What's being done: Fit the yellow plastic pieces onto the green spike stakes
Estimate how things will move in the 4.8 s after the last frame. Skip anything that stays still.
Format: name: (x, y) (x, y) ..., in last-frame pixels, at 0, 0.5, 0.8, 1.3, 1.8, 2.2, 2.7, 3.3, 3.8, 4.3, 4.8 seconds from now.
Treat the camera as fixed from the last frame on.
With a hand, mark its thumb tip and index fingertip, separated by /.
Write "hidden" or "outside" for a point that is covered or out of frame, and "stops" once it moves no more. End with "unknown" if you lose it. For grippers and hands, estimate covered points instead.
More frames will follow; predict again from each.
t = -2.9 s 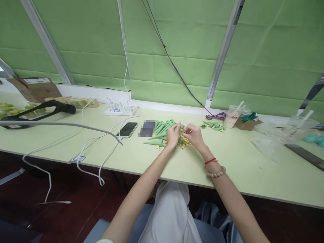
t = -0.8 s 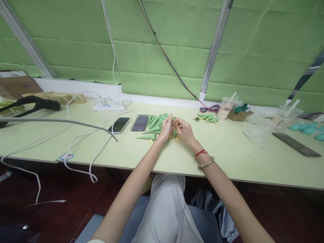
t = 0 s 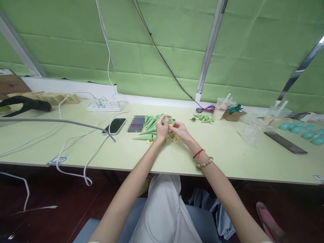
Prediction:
left hand: (168, 117)/(172, 118) (173, 116)/(176, 120) (171, 115)/(174, 117) (174, 118)/(174, 117) stops
right hand: (167, 127)/(171, 128) (174, 127)/(177, 127) (173, 121)/(172, 124) (173, 124)/(172, 124) (170, 123)/(173, 124) (171, 123)/(171, 125) (170, 125)/(173, 126) (171, 128)/(175, 126) (172, 126)/(178, 127) (174, 124)/(173, 127) (171, 124)/(173, 129)

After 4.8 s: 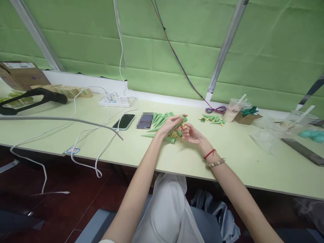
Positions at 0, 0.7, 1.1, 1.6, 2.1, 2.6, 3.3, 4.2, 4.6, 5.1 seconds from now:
left hand: (184, 117)/(188, 116) (186, 117)/(187, 117) (185, 116)/(188, 122) (186, 123)/(185, 120) (182, 115)/(185, 118) (183, 115)/(182, 121) (183, 117)/(182, 118) (181, 117)/(181, 116) (181, 116)/(182, 121) (178, 116)/(180, 121)
right hand: (181, 123)/(182, 128) (182, 126)/(182, 130) (181, 124)/(180, 129) (179, 130)/(179, 133) (181, 120)/(178, 127) (179, 124)/(179, 124) stops

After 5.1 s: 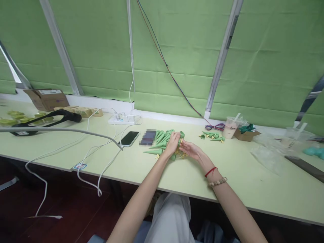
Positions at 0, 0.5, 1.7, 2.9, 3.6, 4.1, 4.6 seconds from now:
left hand: (179, 133)/(182, 138) (183, 136)/(183, 135) (186, 135)/(185, 133) (183, 134)/(184, 134) (182, 132)/(185, 132) (184, 134)/(185, 134) (180, 132)/(181, 133)

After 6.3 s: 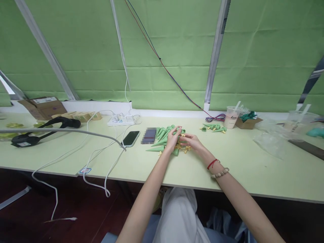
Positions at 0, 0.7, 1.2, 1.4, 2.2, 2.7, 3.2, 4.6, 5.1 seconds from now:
green spike stake: (204, 129) (204, 129) (204, 129) (204, 129) (203, 129) (195, 132) (191, 133) (183, 129) (185, 130)
left hand: (182, 128)/(182, 128) (181, 128)/(183, 128) (169, 127)/(171, 130) (173, 128)/(171, 127) (186, 136)/(188, 135) (186, 136)/(189, 135) (183, 135)/(185, 132) (185, 132)/(182, 123) (188, 135)/(187, 133)
right hand: (180, 137)/(179, 136) (181, 134)/(180, 137) (185, 134)/(185, 136) (185, 132)/(185, 133) (200, 134)/(205, 126) (194, 135)/(196, 134) (198, 128)/(195, 129) (187, 127)/(187, 132) (191, 128)/(195, 136)

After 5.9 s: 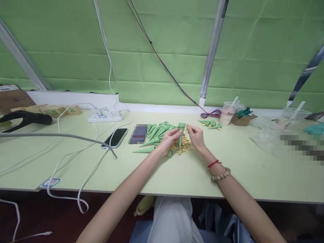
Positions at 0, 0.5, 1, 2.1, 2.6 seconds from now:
green spike stake: (181, 133) (176, 130) (174, 129) stops
left hand: (183, 131)/(184, 132) (178, 130)/(178, 128) (176, 129)/(177, 128) stops
right hand: (187, 125)/(191, 135) (181, 128)/(180, 129) (181, 127)/(180, 130) (179, 128)/(179, 127) (180, 128)/(179, 127)

